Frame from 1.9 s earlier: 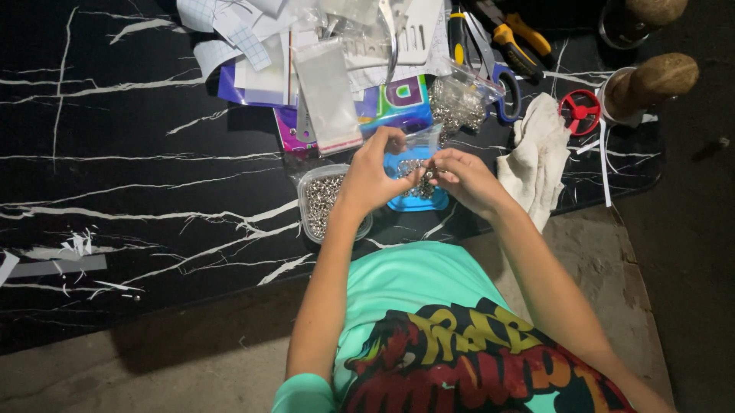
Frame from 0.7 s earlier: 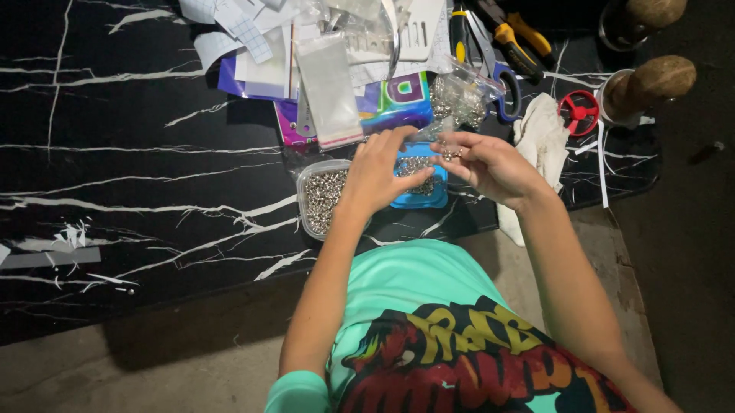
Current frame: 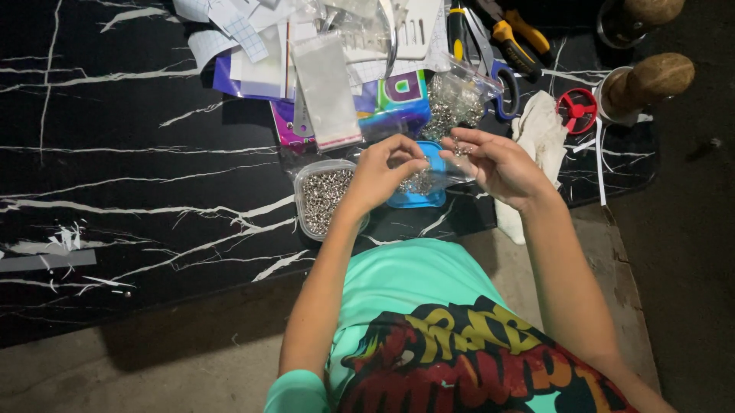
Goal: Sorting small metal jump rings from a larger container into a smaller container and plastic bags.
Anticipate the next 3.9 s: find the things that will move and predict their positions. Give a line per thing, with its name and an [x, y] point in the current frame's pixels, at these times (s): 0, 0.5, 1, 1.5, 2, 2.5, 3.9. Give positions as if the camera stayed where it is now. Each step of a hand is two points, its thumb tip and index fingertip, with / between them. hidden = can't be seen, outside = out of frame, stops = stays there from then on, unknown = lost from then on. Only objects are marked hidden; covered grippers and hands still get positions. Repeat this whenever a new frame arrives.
small clear plastic bag: [434, 174] [437, 173] [441, 169] [444, 165] [439, 164] [429, 156] [366, 148]
left hand: [425, 165]/[419, 157] [424, 171]/[411, 152] [425, 166]/[424, 155] [425, 159]/[429, 152] [423, 158]/[429, 154] [439, 180]/[426, 122] [353, 127]/[373, 104]
right hand: [475, 149]/[453, 133] [479, 146]/[455, 141] [467, 153]/[439, 154] [461, 161]/[431, 151] [445, 154]/[427, 145] [453, 150]/[442, 118] [397, 171]/[393, 156]

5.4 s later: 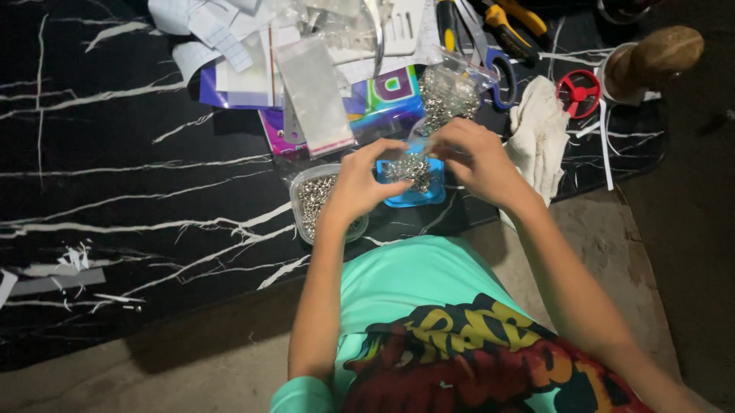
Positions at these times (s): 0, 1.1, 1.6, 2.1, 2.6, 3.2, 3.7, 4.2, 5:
left hand: [408, 185]/[404, 145] [390, 182]/[388, 150] [388, 184]/[386, 154] stops
right hand: [447, 161]/[431, 146] [431, 201]/[429, 163] [447, 190]/[446, 164] [452, 181]/[446, 167] [448, 184]/[442, 166] [447, 176]/[442, 159] [425, 188]/[417, 168] [431, 168]/[430, 158] [437, 157]/[437, 125]

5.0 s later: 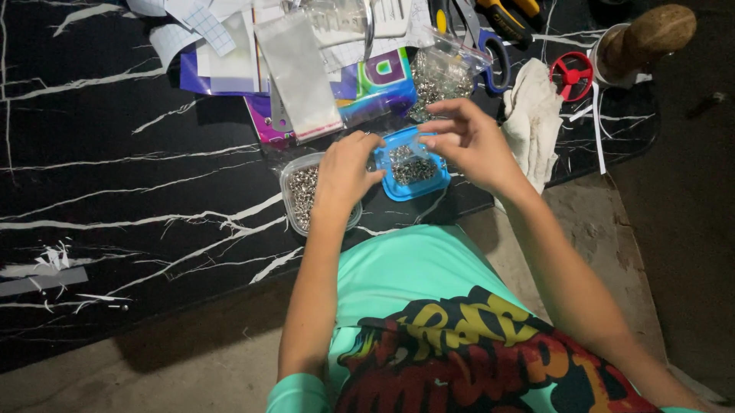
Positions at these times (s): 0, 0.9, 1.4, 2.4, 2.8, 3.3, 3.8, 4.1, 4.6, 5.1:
right hand: [432, 144]/[431, 110] [412, 168]/[409, 153] [425, 152]/[421, 141] [421, 151]/[414, 120] [434, 148]/[433, 124] [449, 171]/[443, 154] [441, 168]/[446, 155] [443, 166]/[447, 155] [442, 164]/[447, 154] [425, 150]/[423, 141]

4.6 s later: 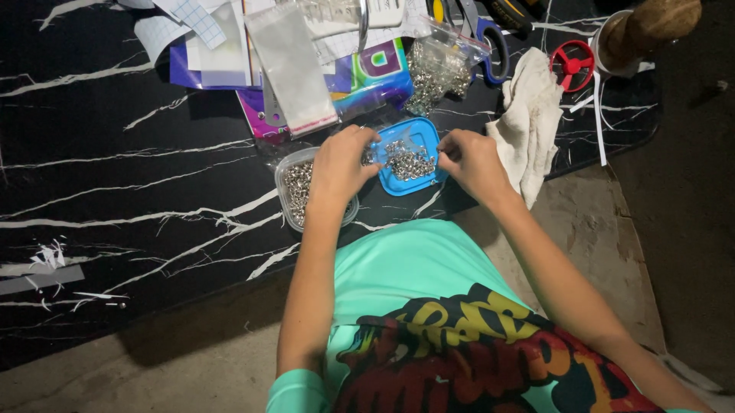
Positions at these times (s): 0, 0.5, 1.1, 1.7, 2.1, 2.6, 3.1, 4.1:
right hand: [439, 157]/[444, 148] [421, 144]/[418, 134] [414, 185]/[409, 153] [423, 176]/[409, 161] [420, 160]/[421, 148] [409, 143]/[406, 133] [421, 135]/[406, 132] [426, 186]/[437, 172]

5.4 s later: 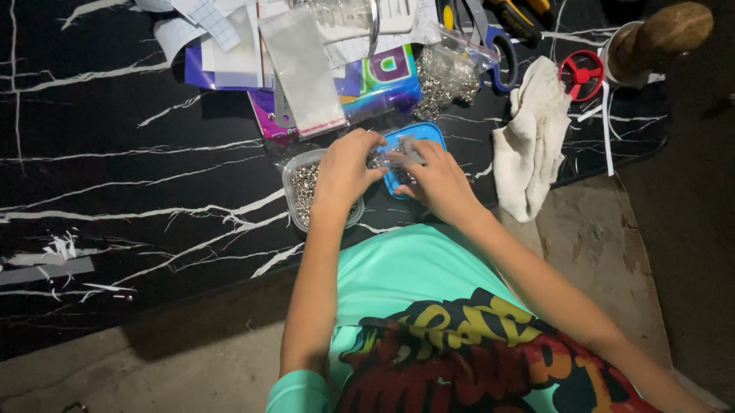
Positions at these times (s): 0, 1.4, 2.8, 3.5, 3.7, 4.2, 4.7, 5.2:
right hand: [398, 193]/[389, 157] [428, 141]/[409, 122] [413, 184]/[406, 164] [425, 154]/[423, 147] [427, 137]/[423, 129] [424, 128]/[404, 124] [427, 141]/[429, 120] [399, 181]/[397, 157]

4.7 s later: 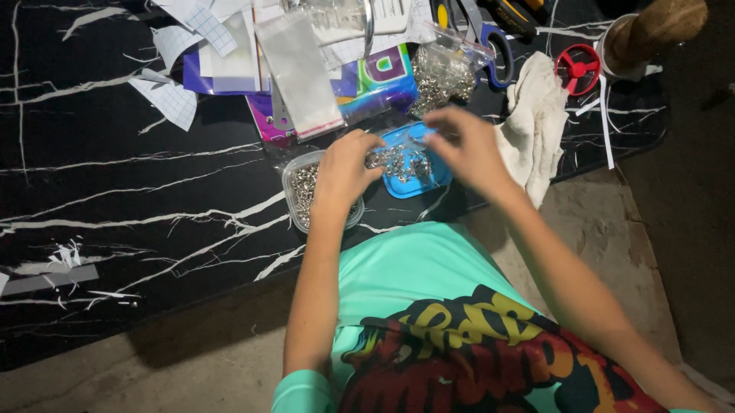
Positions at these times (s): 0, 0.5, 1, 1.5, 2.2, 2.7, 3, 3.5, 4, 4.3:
small clear plastic bag: [393, 154] [388, 150] [386, 150] [388, 157] [399, 146] [400, 150] [398, 147] [394, 137] stops
left hand: [382, 173]/[381, 144] [386, 169]/[381, 141] [396, 168]/[382, 135] [374, 141]/[385, 127] [388, 135]/[392, 136] [390, 136]/[394, 138] [388, 135]/[392, 136] [377, 122]/[384, 123] stops
right hand: [426, 139]/[427, 119] [399, 180]/[397, 156] [398, 187]/[397, 164] [413, 182]/[401, 169] [423, 156]/[420, 148] [422, 144]/[416, 130] [426, 137]/[412, 112] [429, 138]/[432, 122] [432, 194]/[434, 160] [434, 187]/[433, 177]

